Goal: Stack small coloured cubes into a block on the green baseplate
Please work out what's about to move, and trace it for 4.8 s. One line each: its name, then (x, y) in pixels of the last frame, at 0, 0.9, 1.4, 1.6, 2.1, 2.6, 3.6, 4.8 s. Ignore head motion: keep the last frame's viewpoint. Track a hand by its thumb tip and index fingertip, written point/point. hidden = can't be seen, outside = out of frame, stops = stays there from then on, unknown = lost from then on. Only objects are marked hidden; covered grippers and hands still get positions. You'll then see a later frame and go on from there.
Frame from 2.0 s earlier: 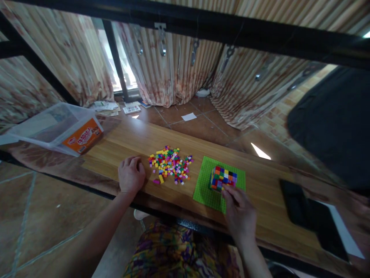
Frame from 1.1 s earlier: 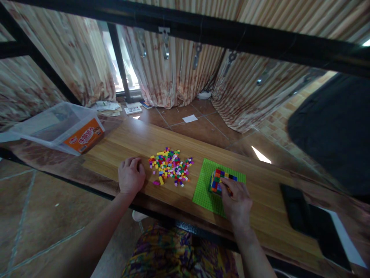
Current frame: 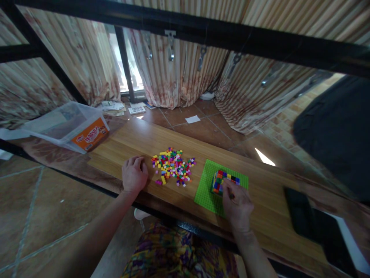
small white cube: hidden hidden (185, 176) (185, 175) (229, 183) hidden hidden (229, 180)
right hand: (225, 186)/(223, 183) (191, 180)/(186, 178) (188, 175)/(184, 178) (188, 175)/(183, 177) (230, 184)/(229, 178) (227, 185)/(223, 174) (229, 182)/(233, 177) (194, 206)/(189, 199)

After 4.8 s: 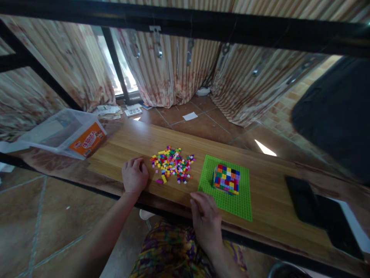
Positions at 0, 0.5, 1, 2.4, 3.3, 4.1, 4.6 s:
small pink cube: hidden hidden hidden hidden (185, 170) (189, 180) (184, 182)
right hand: (195, 202)/(189, 196) (169, 192)/(166, 186) (162, 180)/(161, 182) (173, 160)/(171, 162) (187, 171)/(185, 168) (191, 182)/(188, 180) (187, 184)/(183, 185)

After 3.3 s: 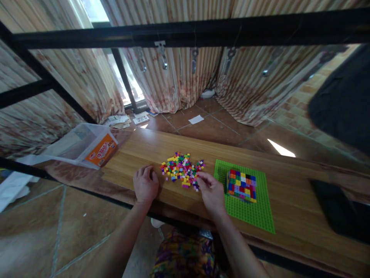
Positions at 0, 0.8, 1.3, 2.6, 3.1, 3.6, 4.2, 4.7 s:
small pink cube: (196, 177) (201, 187) (196, 189) (247, 183) (247, 181) (249, 183) hidden hidden
right hand: (199, 177)/(196, 174) (203, 189)/(200, 187) (198, 191)/(195, 192) (250, 185)/(247, 185) (252, 190)/(245, 184) (256, 188)/(250, 182) (243, 190)/(238, 187) (204, 182)/(200, 180)

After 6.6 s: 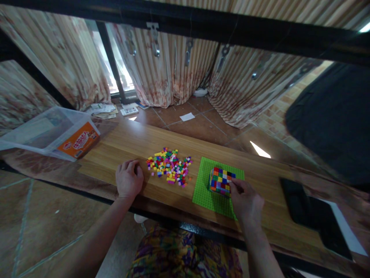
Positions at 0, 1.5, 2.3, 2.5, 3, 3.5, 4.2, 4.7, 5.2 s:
right hand: (232, 182)/(230, 183) (233, 180)/(234, 180) (183, 183)/(182, 183) (185, 181)/(181, 181) (182, 181)/(179, 179) (180, 182)/(178, 183) (180, 184)/(177, 182) (181, 182)/(181, 181) (181, 182)/(181, 181)

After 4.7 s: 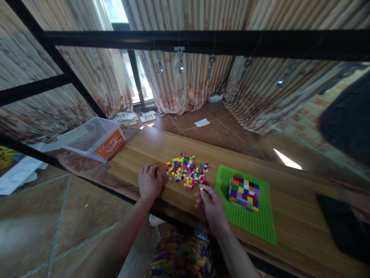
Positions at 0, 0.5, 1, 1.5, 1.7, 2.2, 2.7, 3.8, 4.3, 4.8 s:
small white cube: (202, 189) (192, 189) stops
small red cube: hidden hidden hidden hidden hidden hidden (189, 177) (244, 199) (255, 192) (257, 191)
right hand: (198, 188)/(198, 186) (199, 188)/(198, 187) (201, 191)/(199, 189) (196, 185)/(195, 185) (197, 185)/(197, 183) (193, 170)/(191, 171) (190, 178)/(188, 176) (248, 203)/(245, 200) (259, 195)/(253, 192) (260, 194)/(256, 192)

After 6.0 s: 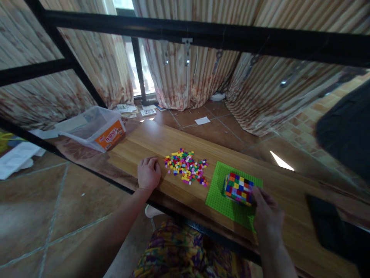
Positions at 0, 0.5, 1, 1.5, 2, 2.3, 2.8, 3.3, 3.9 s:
small magenta cube: hidden hidden (203, 182) (211, 186) (257, 193) (253, 191) (254, 191) (251, 191) hidden
right hand: (254, 186)/(256, 188) (206, 192)/(207, 188) (205, 184)/(202, 182) (212, 190)/(209, 188) (261, 195)/(256, 193) (256, 192)/(251, 189) (257, 191)/(255, 188) (252, 187)/(252, 188) (266, 196)/(259, 197)

